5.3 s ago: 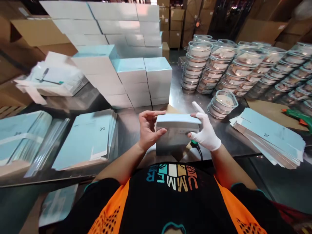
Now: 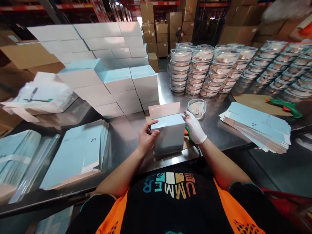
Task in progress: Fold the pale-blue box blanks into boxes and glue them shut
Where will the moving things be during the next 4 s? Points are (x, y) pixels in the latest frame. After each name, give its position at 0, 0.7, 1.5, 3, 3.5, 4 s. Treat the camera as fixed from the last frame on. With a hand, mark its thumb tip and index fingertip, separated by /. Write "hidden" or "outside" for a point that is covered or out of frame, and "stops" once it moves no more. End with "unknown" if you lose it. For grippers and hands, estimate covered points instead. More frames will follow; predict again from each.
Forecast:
pale-blue box: (168, 132) (162, 130) (166, 106) (111, 67) stops
pale-blue box: (76, 153) (76, 153) (76, 153) hidden (148, 136) (164, 124)
left hand: (158, 131)/(156, 122) (158, 136)/(161, 129) (155, 126)/(157, 121) unknown
right hand: (181, 118)/(179, 113) (175, 134)/(171, 130) (174, 123)/(176, 110) (164, 145)/(162, 147) (170, 117)/(162, 111) (186, 120)/(175, 105)

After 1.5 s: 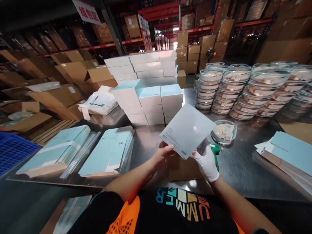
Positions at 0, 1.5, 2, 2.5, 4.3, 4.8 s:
pale-blue box: (188, 131) (146, 91) stops
pale-blue box: (108, 151) hidden (164, 155) (182, 148) hidden (188, 150)
green glue gun: (215, 153) (215, 153) (215, 153) (215, 153) (227, 140) (209, 148)
right hand: (193, 147)/(198, 132) (179, 167)/(177, 168) (190, 140)/(183, 130) (208, 153)/(197, 129) (221, 156)/(227, 146) (203, 157)/(208, 162)

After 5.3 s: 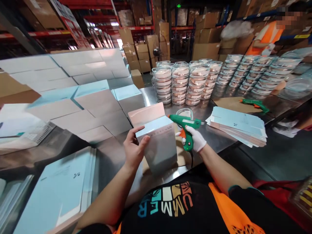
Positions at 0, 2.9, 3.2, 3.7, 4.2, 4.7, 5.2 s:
pale-blue box: (157, 141) (155, 150) (152, 151) (147, 150) (161, 141) stops
green glue gun: (186, 125) (185, 139) (185, 139) (184, 136) (193, 124) (179, 127) (182, 134)
left hand: (149, 135)/(144, 129) (153, 159)/(151, 153) (150, 161)/(147, 152) (139, 153)/(138, 146) (153, 138)/(149, 135) (154, 141)/(149, 137) (148, 139)/(146, 135)
right hand: (183, 126)/(180, 132) (171, 152)/(166, 140) (165, 140)/(165, 129) (188, 146)/(191, 134) (188, 136)/(185, 131) (174, 137)/(179, 138) (182, 124)/(183, 125)

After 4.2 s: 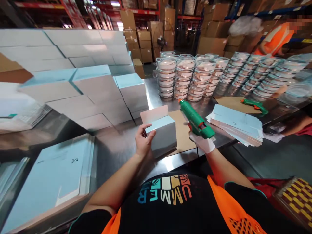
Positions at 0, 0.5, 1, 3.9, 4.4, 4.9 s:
pale-blue box: (161, 133) (159, 133) (159, 133) (126, 74) stops
green glue gun: (195, 120) (181, 121) (182, 128) stops
left hand: (155, 129)/(150, 126) (156, 133)/(151, 128) (150, 130)/(147, 126) (137, 145)/(134, 144) (134, 144)/(132, 144) (134, 143)/(130, 144)
right hand: (190, 130)/(186, 125) (176, 130)/(180, 132) (184, 118)/(184, 119) (172, 75)/(171, 77) (178, 73)/(178, 67) (169, 97)/(167, 94)

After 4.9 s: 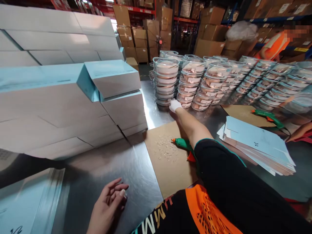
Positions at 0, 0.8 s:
right hand: (171, 105)/(168, 102) (161, 68)/(164, 62)

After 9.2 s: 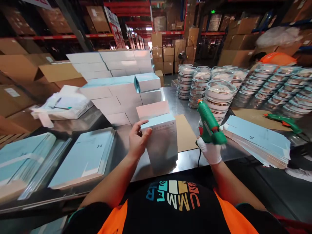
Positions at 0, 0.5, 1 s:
pale-blue box: (160, 138) (168, 140) (167, 142)
green glue gun: (210, 124) (182, 131) (190, 136)
left hand: (151, 128)/(147, 122) (170, 137)/(163, 127) (157, 127)/(154, 123)
right hand: (197, 137)/(199, 129) (181, 140)/(185, 144) (192, 127)/(191, 132)

